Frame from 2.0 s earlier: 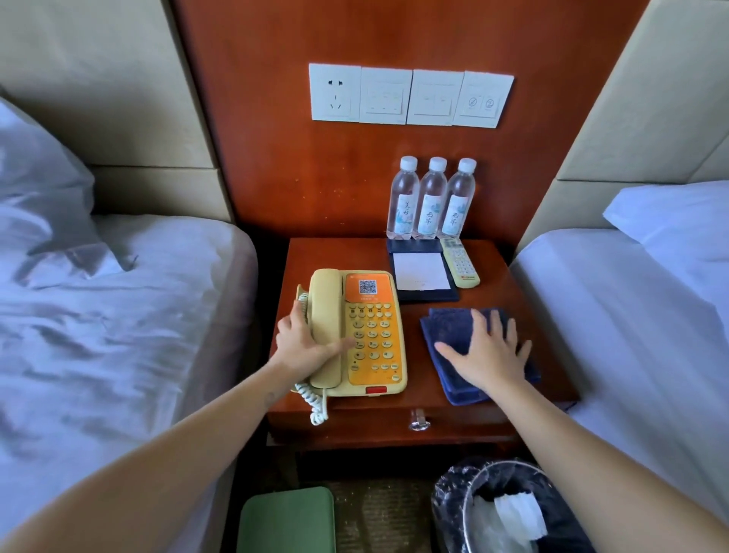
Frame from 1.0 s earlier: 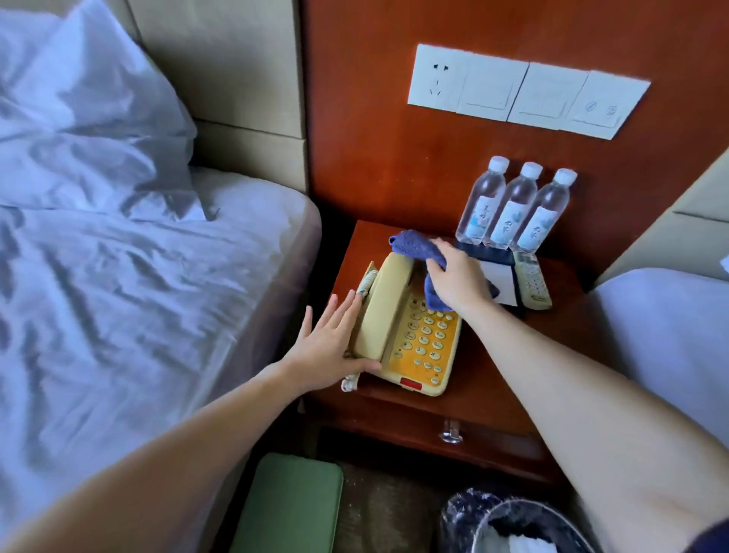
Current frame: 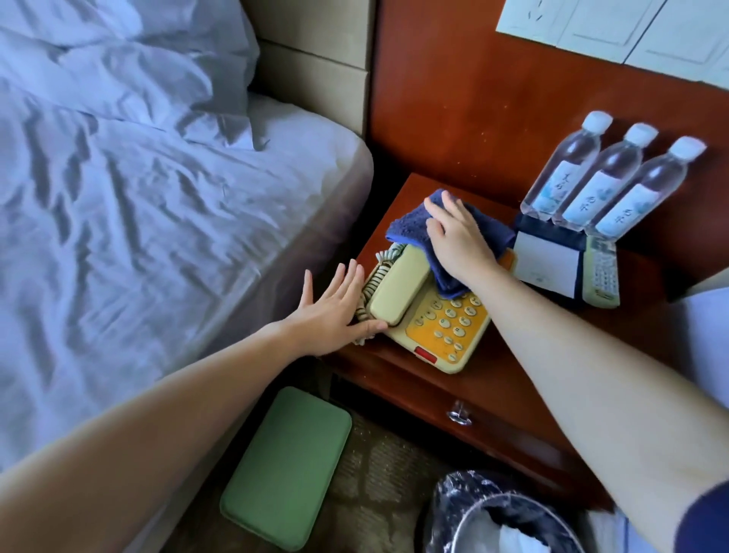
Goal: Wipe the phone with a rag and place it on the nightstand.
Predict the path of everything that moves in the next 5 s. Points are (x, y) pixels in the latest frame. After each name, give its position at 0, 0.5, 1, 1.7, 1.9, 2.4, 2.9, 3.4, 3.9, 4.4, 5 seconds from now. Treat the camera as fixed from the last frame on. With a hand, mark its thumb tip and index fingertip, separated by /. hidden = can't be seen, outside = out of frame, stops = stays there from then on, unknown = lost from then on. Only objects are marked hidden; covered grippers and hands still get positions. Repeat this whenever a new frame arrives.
cream telephone handset: (403, 280) (403, 280) (403, 280) (403, 280) (403, 280) (417, 261) (374, 223) (416, 199) (409, 206) stops
dark blue rag: (449, 239) (424, 295) (457, 250) (446, 255) (456, 248) (471, 295) (471, 269) (472, 266) (457, 279) (451, 280) (428, 313)
white coiled phone cord: (371, 287) (371, 287) (371, 287) (371, 287) (371, 287) (371, 287) (355, 303) (373, 281) stops
left hand: (387, 324)/(362, 263) (378, 340)/(372, 261) (370, 338)/(370, 258) (373, 337)/(372, 261) (371, 336)/(371, 259) (427, 289)/(395, 246) (375, 246)/(357, 228) (424, 214)/(402, 181) (370, 332)/(403, 233) (371, 325)/(402, 235) (370, 322)/(400, 234)
right hand: (432, 218)/(426, 199) (384, 292)/(389, 262) (414, 230)/(442, 202) (406, 236)/(437, 204) (420, 216)/(447, 194) (482, 265)/(497, 246) (432, 233)/(450, 213) (431, 240)/(453, 213) (409, 260)/(427, 233) (405, 262)/(432, 228) (374, 320)/(395, 275)

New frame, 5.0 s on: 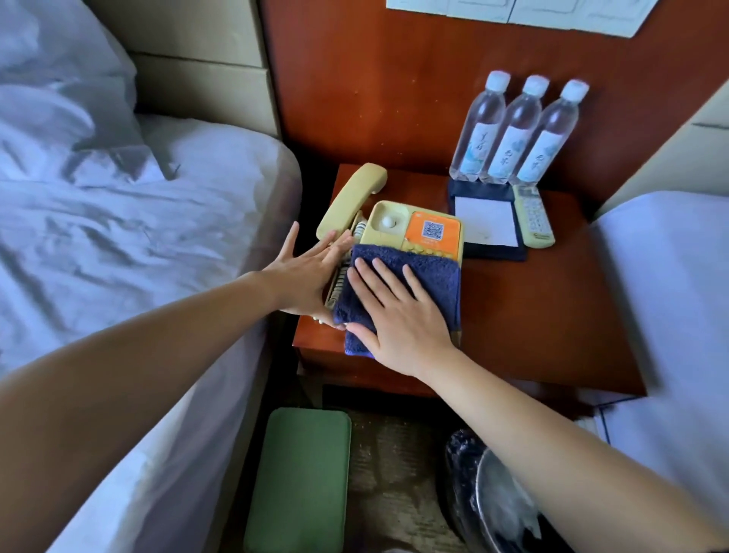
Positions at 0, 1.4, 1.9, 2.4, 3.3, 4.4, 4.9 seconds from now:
yellow telephone base: (406, 274) (406, 274) (406, 274) (406, 274) (406, 274) (399, 292) (397, 298)
dark blue rag: (401, 299) (426, 303) (441, 240) (405, 229) (433, 274) (431, 351) (446, 260)
left hand: (348, 324)/(351, 230) (367, 323)/(364, 227) (361, 325)/(364, 229) (360, 320)/(361, 228) (363, 323)/(365, 227) (347, 324)/(376, 242) (372, 307)/(390, 229)
right hand: (352, 322)/(358, 272) (378, 308)/(396, 267) (402, 224)/(425, 195) (370, 197)/(381, 206) (393, 266)/(402, 232) (439, 322)/(479, 296) (425, 224)/(428, 205)

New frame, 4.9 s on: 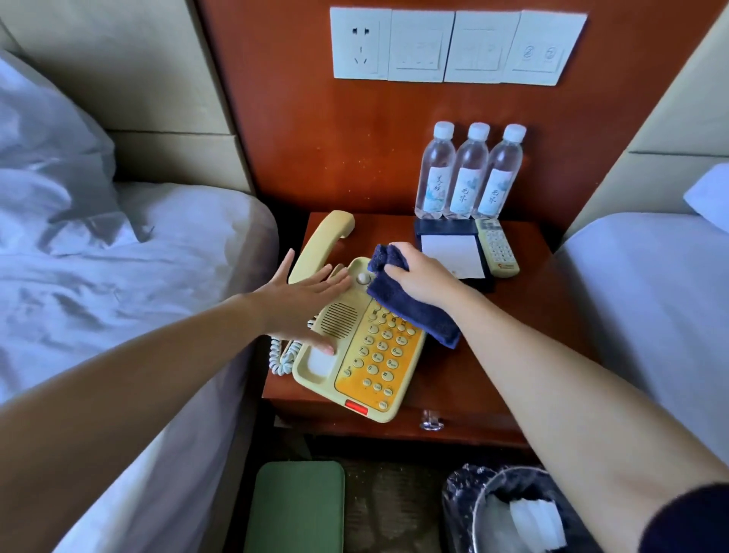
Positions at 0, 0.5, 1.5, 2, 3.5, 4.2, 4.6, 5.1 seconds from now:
yellow telephone base: (364, 340) (364, 340) (363, 336) (380, 328) stops
dark blue rag: (411, 298) (406, 297) (414, 354) (421, 312) (370, 355) (395, 374) (431, 380) (406, 328)
left hand: (338, 351)/(353, 272) (338, 345)/(352, 270) (338, 348)/(350, 274) (362, 348)/(346, 274) (321, 305)/(344, 275) (332, 315)/(348, 279) (348, 370)/(346, 273) (339, 385)/(346, 275)
right hand: (386, 265)/(390, 246) (377, 266)/(397, 266) (407, 310)/(446, 297) (418, 280)/(439, 260) (321, 358)/(338, 319) (386, 410)/(357, 375) (399, 399)/(397, 360) (373, 327)/(396, 284)

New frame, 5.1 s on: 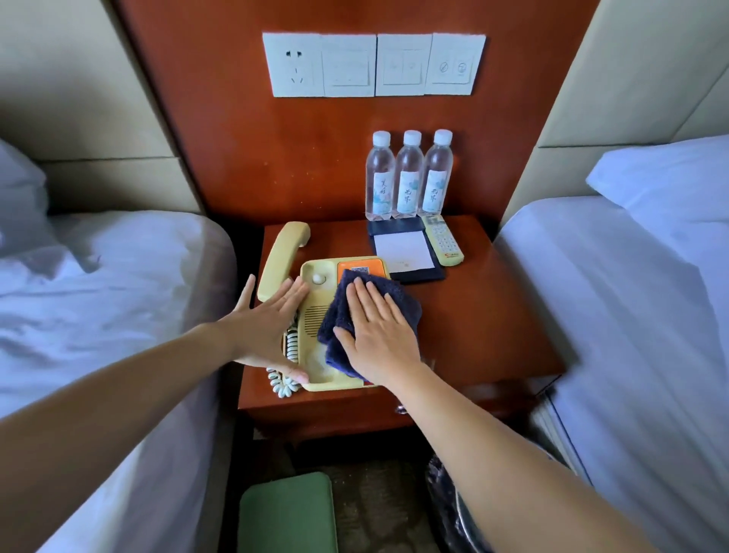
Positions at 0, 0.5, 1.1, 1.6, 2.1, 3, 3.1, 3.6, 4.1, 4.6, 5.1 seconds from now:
yellow telephone base: (349, 323) (349, 323) (349, 323) (349, 323) (349, 323) (392, 343) (391, 343) (391, 343) (377, 336) stops
dark blue rag: (369, 319) (348, 276) (361, 277) (387, 340) (391, 367) (410, 316) stops
white coiled phone cord: (285, 372) (285, 372) (285, 372) (285, 372) (285, 372) (326, 367) (325, 370) (325, 367) (309, 335) stops
left hand: (312, 382)/(306, 278) (311, 378)/(306, 277) (309, 380)/(304, 278) (311, 381)/(305, 277) (312, 381)/(296, 280) (336, 335)/(318, 323) (339, 332)/(324, 320) (339, 322)/(333, 303) (299, 285)/(296, 278) (344, 264)/(342, 244) (340, 273)/(345, 267)
right hand: (338, 323)/(355, 281) (309, 252)/(325, 255) (335, 253)/(355, 258) (378, 308)/(395, 293) (381, 326)/(389, 317) (385, 284)/(389, 283) (385, 284)/(388, 284) (384, 286)/(388, 284) (387, 293)/(393, 269) stops

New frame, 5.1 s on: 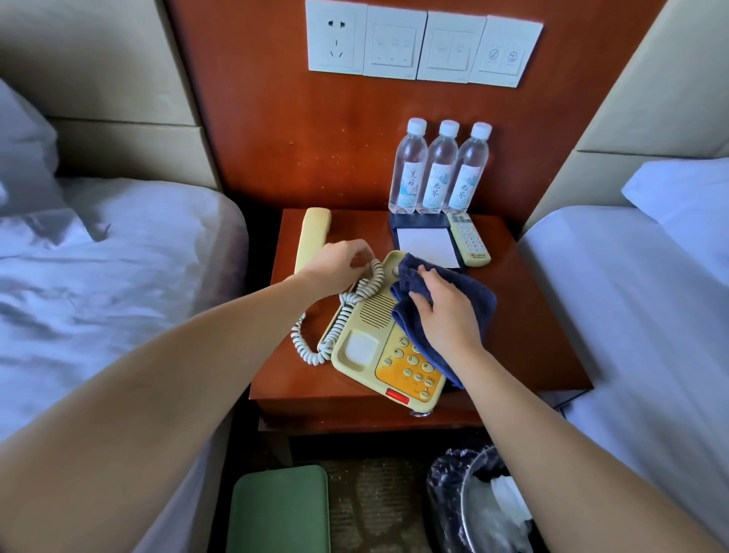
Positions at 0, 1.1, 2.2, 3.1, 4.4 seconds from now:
yellow telephone base: (398, 334) (398, 334) (398, 334) (398, 334) (414, 351)
dark blue rag: (441, 312) (441, 316) (441, 316) (430, 321) (397, 314)
white coiled phone cord: (333, 326) (342, 306) (350, 281) (336, 282) (338, 290)
left hand: (365, 265)/(371, 260) (334, 363)/(327, 321) (349, 318)/(323, 321) (317, 311)/(338, 276) (339, 370)/(344, 278)
right hand: (417, 290)/(422, 265) (358, 261)/(359, 269) (340, 305)/(366, 282) (403, 278)/(430, 259) (350, 294)/(379, 300)

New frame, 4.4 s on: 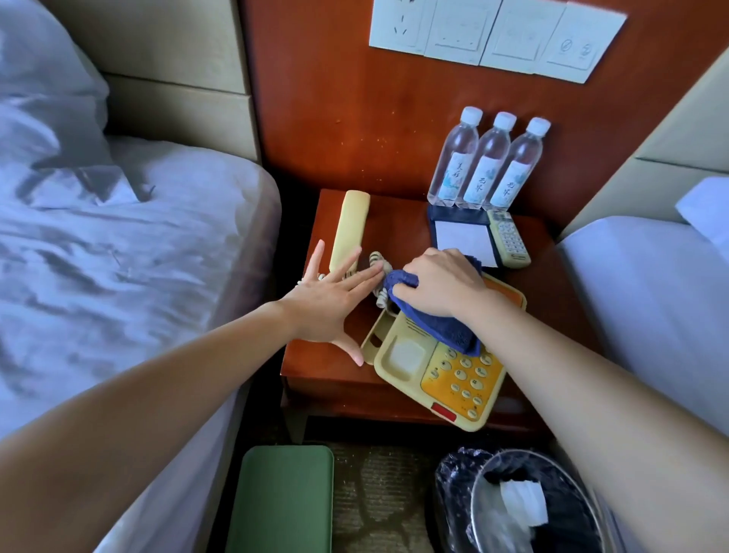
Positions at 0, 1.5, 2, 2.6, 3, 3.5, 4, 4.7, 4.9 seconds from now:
yellow telephone base: (448, 347) (452, 339) (454, 335) (445, 341) (452, 333) (445, 337) (457, 333) (444, 359) (449, 366)
dark blue rag: (437, 308) (420, 312) (401, 348) (494, 279) (443, 326) (509, 304) (449, 370) (514, 347) (536, 372)
left hand: (372, 357)/(384, 265) (367, 335)/(388, 283) (364, 342)/(404, 289) (377, 353)/(407, 289) (376, 354)/(402, 292) (380, 353)/(408, 291) (379, 352)/(407, 291) (465, 352)/(429, 288) (469, 356)/(449, 289)
right hand: (391, 282)/(420, 292) (393, 326)/(405, 323) (344, 354)/(365, 351) (451, 267)/(461, 252) (406, 329)/(400, 303) (479, 284)/(489, 262) (424, 387)/(411, 349) (529, 311)/(529, 322) (553, 342)/(547, 361)

